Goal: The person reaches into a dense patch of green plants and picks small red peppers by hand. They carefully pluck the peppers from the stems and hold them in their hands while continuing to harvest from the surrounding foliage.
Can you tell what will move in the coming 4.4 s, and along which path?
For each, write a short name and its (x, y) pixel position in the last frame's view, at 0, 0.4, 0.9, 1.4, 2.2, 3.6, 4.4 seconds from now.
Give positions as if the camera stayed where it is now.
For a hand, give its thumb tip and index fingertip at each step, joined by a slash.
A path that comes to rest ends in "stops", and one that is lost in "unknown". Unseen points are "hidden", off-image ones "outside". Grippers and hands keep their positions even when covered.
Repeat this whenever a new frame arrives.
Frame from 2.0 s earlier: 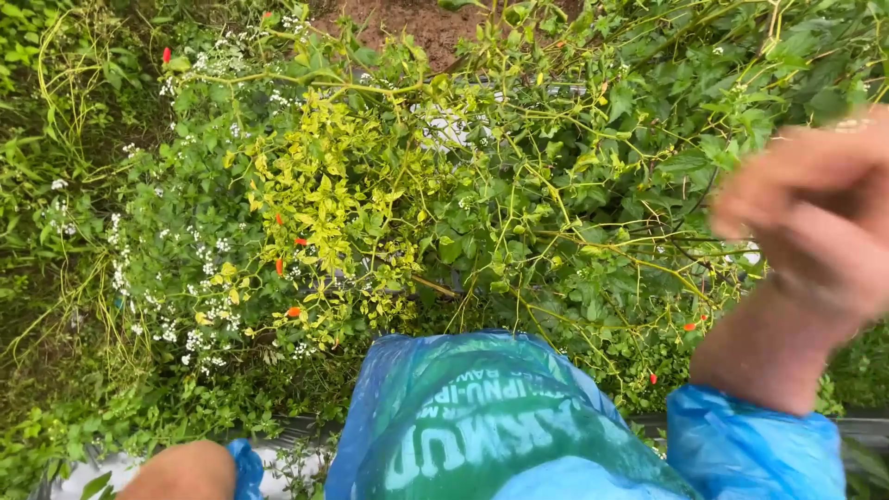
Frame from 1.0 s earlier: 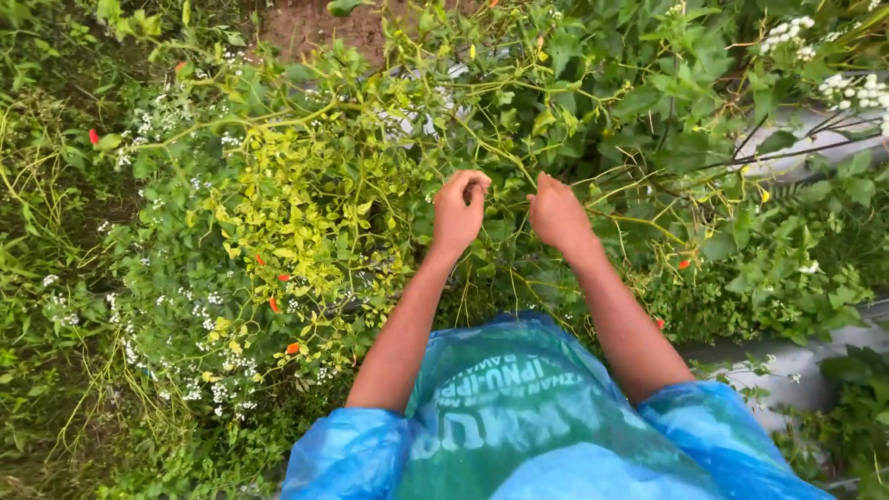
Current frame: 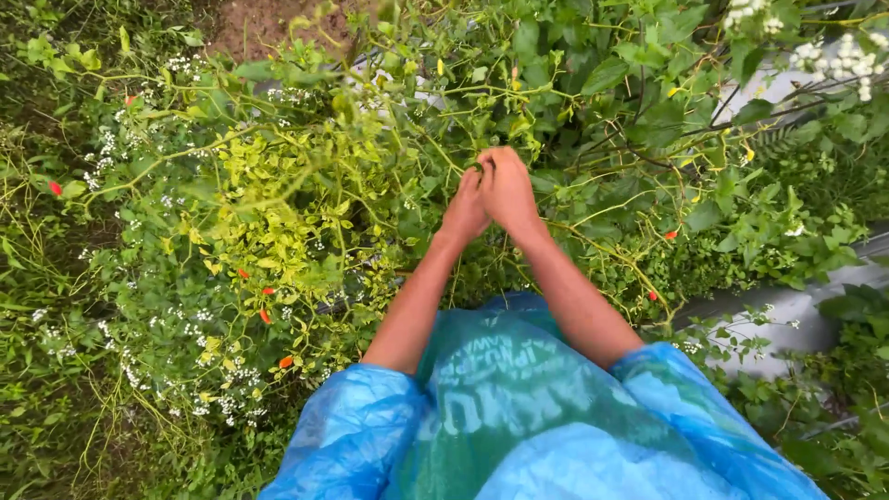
left hand: (488, 197)/(490, 182) (480, 202)/(488, 188) (479, 207)/(489, 191) (477, 214)/(488, 190) (474, 216)/(484, 194) (471, 221)/(481, 198) (454, 172)/(467, 178)
right hand: (490, 165)/(481, 164) (479, 153)/(481, 155) (476, 144)/(479, 148) (477, 137)/(482, 131) (524, 129)/(525, 118) (513, 131)/(514, 118) (475, 192)/(476, 182)

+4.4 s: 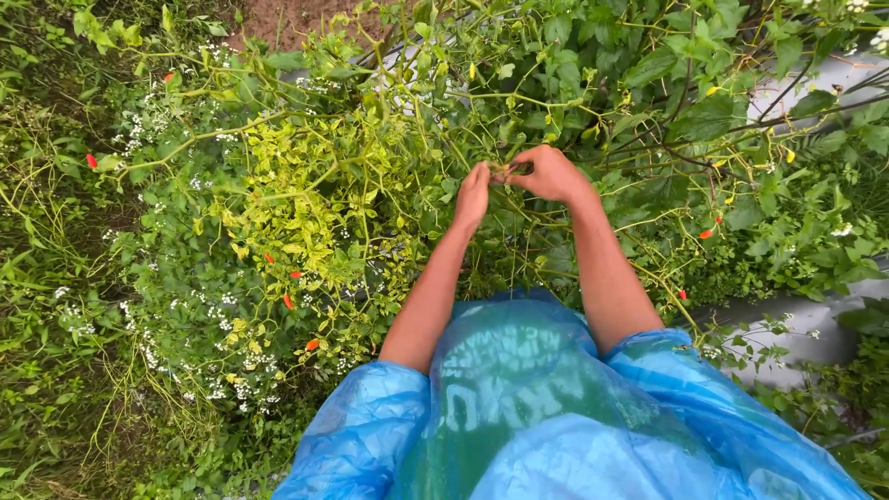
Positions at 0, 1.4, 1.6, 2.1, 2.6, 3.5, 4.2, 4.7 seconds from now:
small bunch of chili peppers: (497, 174) (484, 174) (481, 175) (477, 178) (476, 179) (473, 175) stops
right hand: (508, 187)/(509, 178) (503, 172)/(502, 169) (501, 170)/(501, 169) (501, 165)/(500, 163) (491, 163)/(488, 161) (482, 183)/(498, 162) (504, 178)/(502, 169) (498, 178)/(500, 172)

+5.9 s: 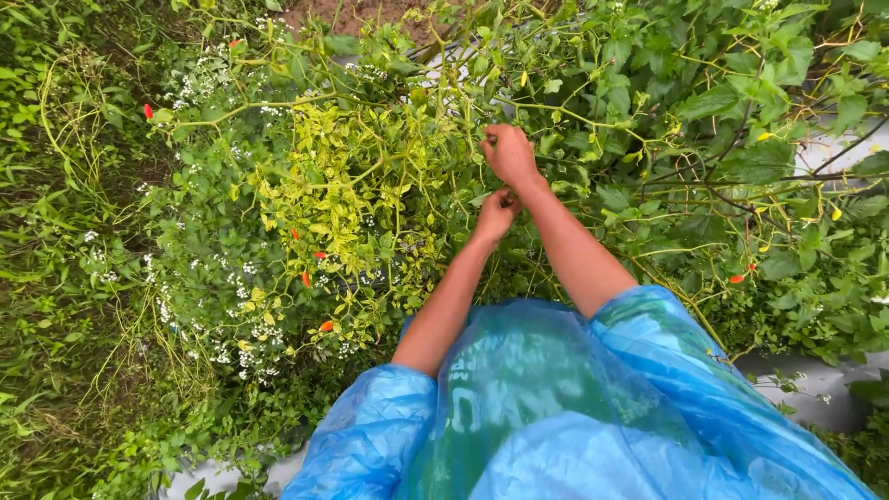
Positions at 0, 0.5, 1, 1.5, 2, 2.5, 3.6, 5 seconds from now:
right hand: (481, 142)/(482, 132) (489, 153)/(484, 146) (534, 74)/(539, 62) (537, 79)/(527, 85) (529, 88)/(522, 86) (531, 86)/(520, 91) (506, 70)/(503, 60) (509, 74)/(504, 75)

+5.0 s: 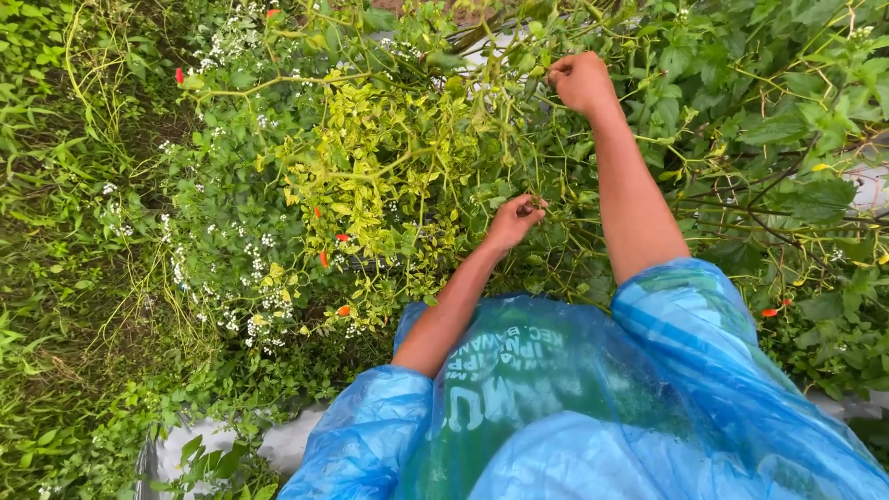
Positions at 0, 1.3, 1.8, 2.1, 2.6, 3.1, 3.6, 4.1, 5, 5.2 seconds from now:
left hand: (542, 212)/(544, 202) (537, 213)/(536, 201) (540, 213)/(537, 199) (541, 212)/(533, 194) (540, 211)/(531, 192) (540, 214)/(532, 195) (541, 214)/(536, 196) (539, 212)/(529, 193) (542, 228)/(553, 212) (501, 247)/(509, 234)
right hand: (553, 71)/(546, 72) (544, 72)/(549, 62) (495, 91)/(494, 77) (495, 66)/(495, 71) (506, 68)/(509, 65) (516, 90)/(512, 101) (519, 103)/(522, 104) (526, 117)/(530, 127) (565, 151)/(563, 148) (573, 135)/(566, 133)

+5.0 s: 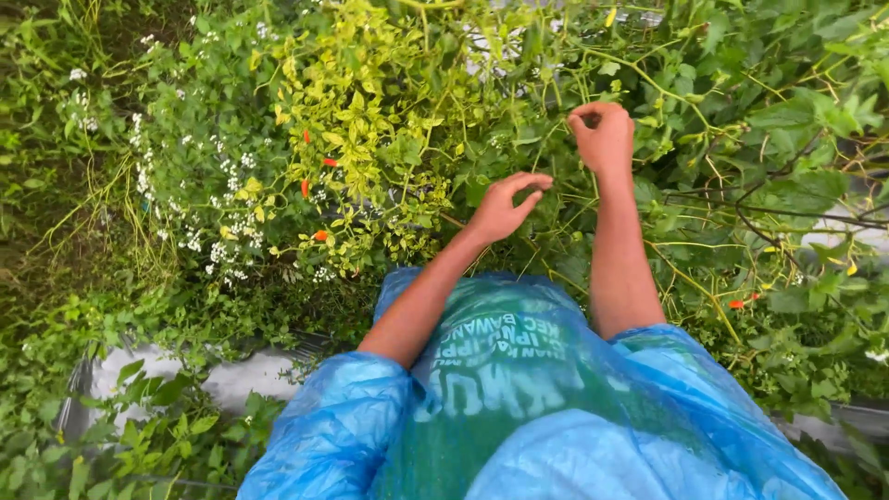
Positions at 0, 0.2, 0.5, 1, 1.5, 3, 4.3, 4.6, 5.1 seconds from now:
left hand: (535, 191)/(549, 176) (491, 205)/(501, 193) (420, 211)/(421, 202) (398, 167)/(415, 164) (435, 154)/(438, 141) (444, 181)/(450, 169) (398, 214)/(400, 209) (399, 224)/(398, 216) (387, 228)/(379, 199)
right hand: (572, 120)/(571, 116) (584, 100)/(578, 96) (532, 107)/(531, 104) (491, 148)/(485, 142) (441, 164)/(446, 150) (462, 113)/(469, 112) (397, 235)/(413, 226) (398, 203)/(397, 198) (370, 206)/(376, 198)

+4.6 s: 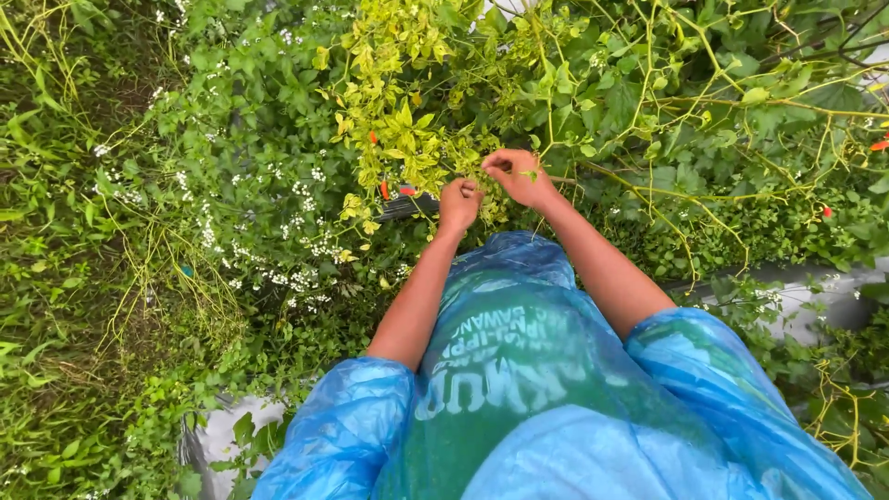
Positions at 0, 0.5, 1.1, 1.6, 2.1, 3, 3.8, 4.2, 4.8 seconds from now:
left hand: (482, 192)/(475, 186) (477, 198)/(456, 174) (470, 194)/(454, 169) (466, 196)/(447, 173) (455, 200)/(438, 177) (456, 202)/(443, 176) (457, 203)/(438, 181) (446, 200)/(426, 180) (424, 208)/(404, 184)
right hand: (487, 168)/(484, 164) (460, 181)/(462, 171) (489, 184)/(491, 183) (514, 149)/(511, 148) (500, 127)/(519, 114) (522, 116)/(519, 128) (528, 124)/(530, 122) (480, 121)/(484, 117) (429, 101)/(421, 90)

